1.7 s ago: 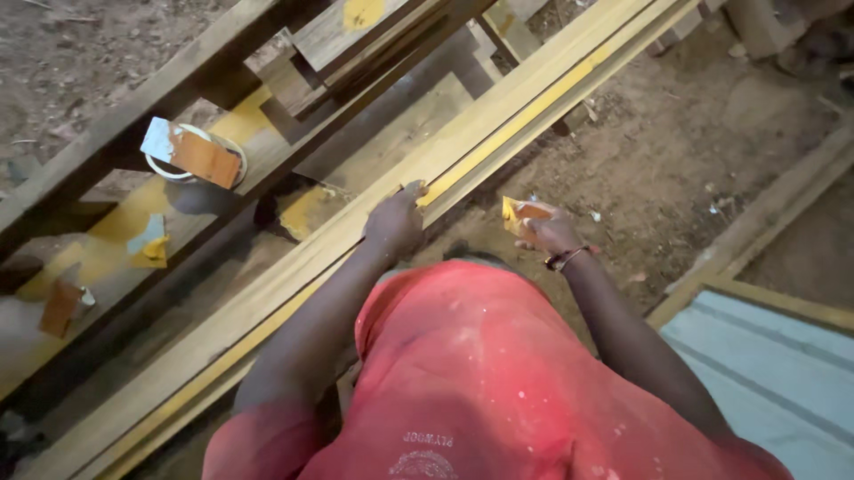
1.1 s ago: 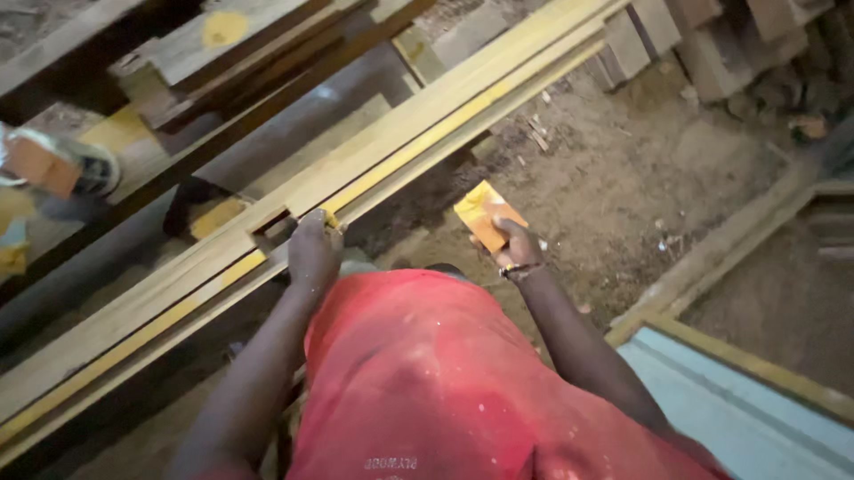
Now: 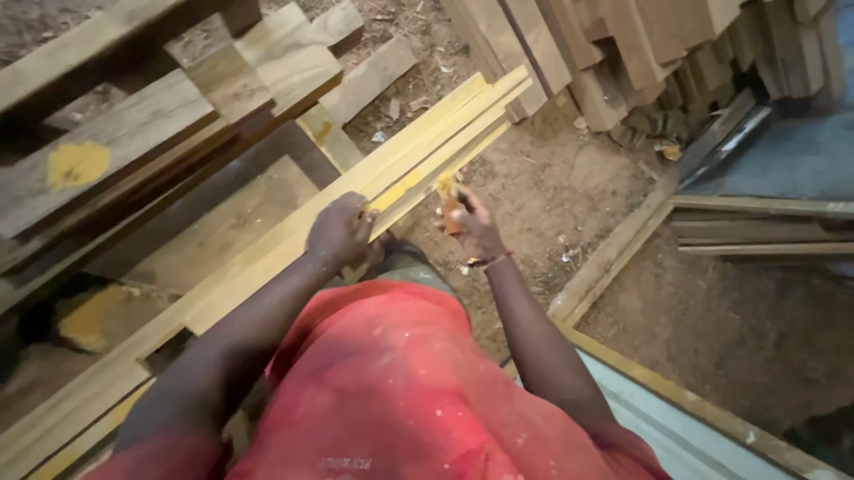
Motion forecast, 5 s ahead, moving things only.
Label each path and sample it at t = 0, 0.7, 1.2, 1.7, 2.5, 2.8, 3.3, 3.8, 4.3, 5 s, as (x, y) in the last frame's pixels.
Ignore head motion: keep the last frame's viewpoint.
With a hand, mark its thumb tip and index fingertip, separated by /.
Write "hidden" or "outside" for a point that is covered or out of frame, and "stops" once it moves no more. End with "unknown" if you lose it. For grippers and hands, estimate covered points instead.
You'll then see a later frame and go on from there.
orange and blue putty scraper: (451, 205) (425, 204) (439, 195) (461, 173) (499, 137) (509, 130) (438, 171) (416, 196) (483, 148) (546, 79)
lump of yellow putty: (366, 211) (381, 188) (389, 178) (406, 158) (407, 129) (408, 129) (378, 145) (303, 202) (349, 193) hidden
left hand: (374, 214)/(368, 209) (391, 186)/(378, 189) (396, 179)/(384, 180) (406, 170)/(404, 159) (410, 136)/(408, 133) (412, 135)/(411, 132) (385, 152)/(383, 148) (310, 206)/(305, 202) (356, 196)/(352, 192) (382, 201)/(359, 214)
right hand: (455, 214)/(450, 187) (422, 222)/(423, 193) (443, 209)/(439, 177) (462, 191)/(461, 162) (503, 163)/(501, 131) (510, 151)/(510, 119) (458, 186)/(437, 170) (428, 214)/(426, 196) (503, 154)/(488, 146) (557, 92)/(543, 77)

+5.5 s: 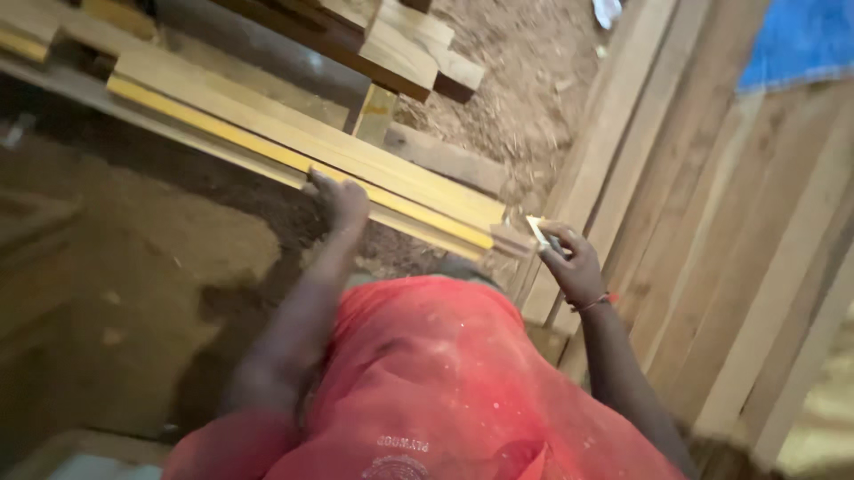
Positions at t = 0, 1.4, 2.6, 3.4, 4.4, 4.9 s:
orange and blue putty scraper: (542, 235) (510, 199) (466, 207) (513, 203) (475, 152) (453, 171)
lump of yellow putty: hidden (479, 256) (487, 275) (493, 259) hidden hidden
left hand: (344, 179)/(305, 166) (486, 253)/(478, 252) (493, 272)/(482, 271) (497, 257)/(490, 255) (473, 199)/(427, 216) (483, 247)/(466, 275)
right hand: (540, 248)/(539, 226) (532, 199)/(502, 185) (470, 211)/(458, 199) (527, 208)/(500, 197) (491, 145)/(467, 149) (478, 166)/(451, 182)

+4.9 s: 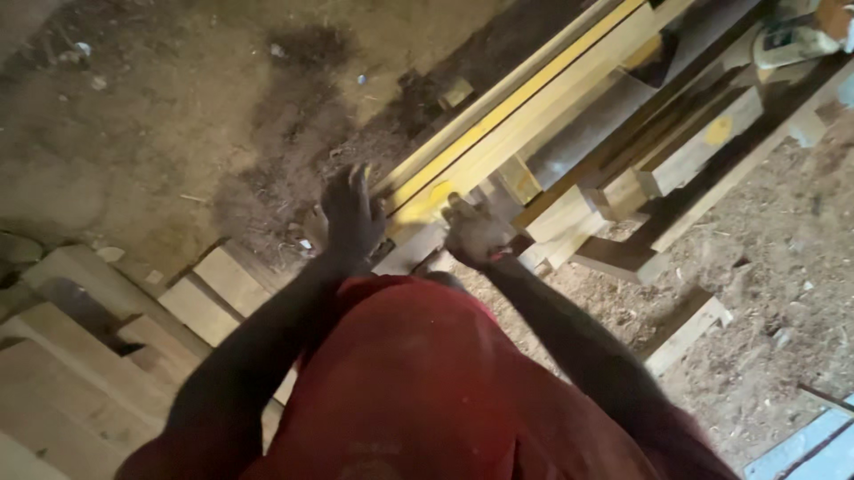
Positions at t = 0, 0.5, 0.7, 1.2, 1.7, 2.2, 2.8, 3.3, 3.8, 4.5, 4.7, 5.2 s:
orange and blue putty scraper: (454, 211) (436, 197) (456, 182) (491, 172) (517, 153) (548, 103) (485, 173) (428, 206) (392, 260) (444, 229) (452, 234) (461, 207)
lump of yellow putty: hidden (385, 163) (392, 158) hidden hidden hidden (351, 150) (371, 158) (390, 151) (417, 140) (377, 165) hidden
left hand: (378, 198)/(364, 163) (393, 190)/(387, 154) (399, 188)/(392, 151) (404, 192)/(396, 162) (410, 180)/(399, 146) (391, 184)/(375, 154) (349, 175)/(351, 142) (367, 182)/(370, 151) (380, 220)/(385, 174) (425, 175)/(417, 132) (388, 192)/(377, 154) (391, 210)/(389, 177)
right hand: (448, 235)/(444, 206) (443, 228)/(438, 205) (458, 212)/(457, 192) (490, 191)/(488, 161) (519, 162)/(513, 137) (552, 114)/(558, 108) (486, 173)/(490, 172) (419, 213)/(431, 208) (396, 260)/(395, 256) (433, 260)/(432, 237) (446, 252)/(445, 227) (462, 237)/(456, 212)

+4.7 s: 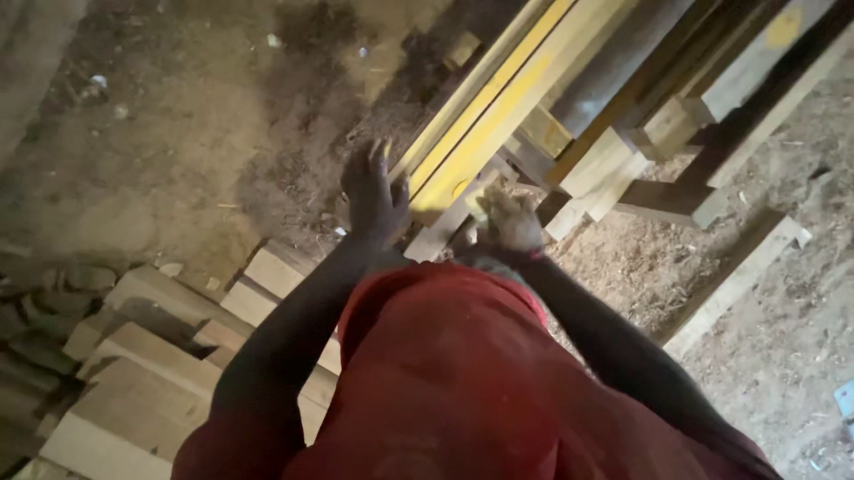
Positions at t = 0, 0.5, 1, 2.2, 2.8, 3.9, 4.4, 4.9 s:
orange and blue putty scraper: (478, 205) (483, 175) (471, 198) (496, 148) (413, 233) (476, 211) (428, 218) (421, 227)
lump of yellow putty: (387, 151) hidden hidden (351, 139) (410, 146) (304, 196) (361, 180) (392, 123)
left hand: (403, 176)/(384, 139) (410, 193)/(401, 160) (403, 194)/(393, 157) (353, 166)/(356, 131) (403, 175)/(415, 140) (303, 222)/(306, 190) (356, 197)/(370, 170) (377, 141)/(399, 117)
right hand: (474, 226)/(469, 199) (489, 206)/(479, 180) (475, 229)/(467, 205) (490, 152)/(498, 144) (413, 247)/(413, 235) (468, 243)/(456, 230) (419, 229)/(425, 219) (403, 243)/(418, 224)

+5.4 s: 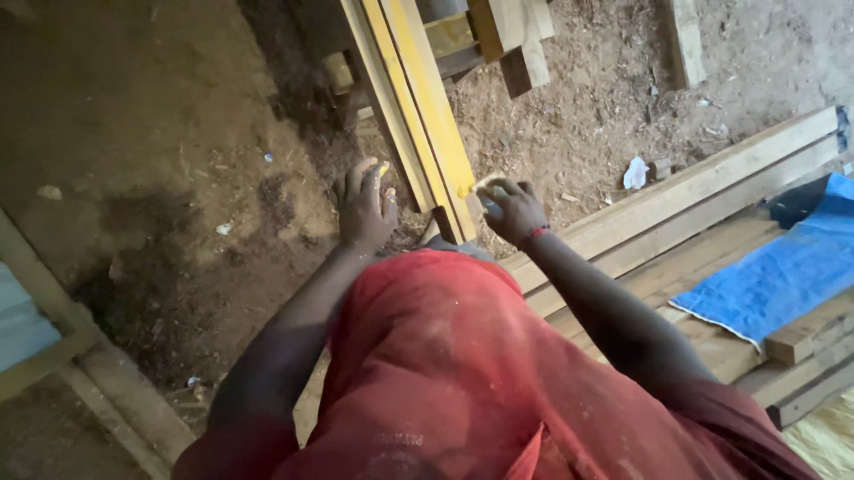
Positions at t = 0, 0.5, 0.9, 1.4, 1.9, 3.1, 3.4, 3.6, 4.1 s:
orange and blue putty scraper: (487, 195) (487, 205) (488, 206) (465, 214) (497, 199) (508, 194) (506, 196) (510, 194) (502, 191)
left hand: (389, 192)/(383, 163) (431, 206)/(437, 186) (456, 196)/(473, 180) (432, 198)/(442, 173) (456, 195)/(463, 187) (454, 189)/(455, 186) (458, 184)/(465, 180) (451, 235)/(464, 204) (437, 219)/(447, 191)
right hand: (481, 213)/(474, 190) (489, 213)/(483, 197) (489, 214)/(486, 193) (468, 226)/(465, 206) (501, 209)/(498, 193) (510, 207)/(509, 188) (509, 210)/(507, 193) (513, 209)/(508, 193) (500, 201)/(497, 184)

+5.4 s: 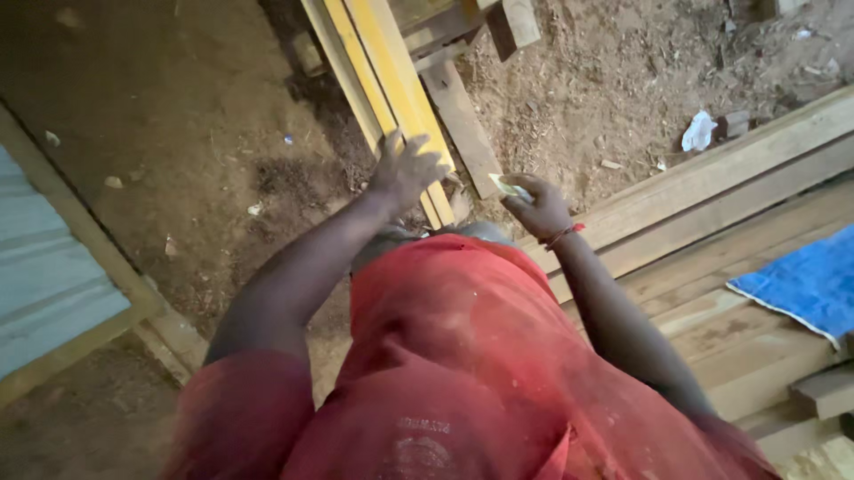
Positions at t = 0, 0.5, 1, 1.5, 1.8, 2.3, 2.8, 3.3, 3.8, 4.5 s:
orange and blue putty scraper: (510, 189) (512, 178) (442, 129) (485, 153) (422, 110) (444, 177) (511, 180) (454, 134) (438, 57) outside
lump of yellow putty: hidden hidden (417, 211) (400, 226) (394, 187) (384, 179) (396, 196) (345, 165) (255, 145) (234, 42)
left hand: (425, 177)/(447, 166) (439, 194)/(451, 183) (415, 226)/(411, 206) (401, 242)/(395, 218) (399, 210)/(394, 183) (394, 199)/(384, 170) (400, 183)/(393, 184) (353, 177)/(346, 168) (259, 145)/(262, 150) (241, 39)/(242, 51)
right hand: (504, 198)/(504, 181) (510, 190)/(507, 171) (466, 145)/(441, 137) (491, 160)/(478, 143) (428, 114)/(419, 96) (456, 185)/(446, 176) (515, 157)/(499, 161) (471, 130)/(447, 126) (455, 60)/(436, 49) outside

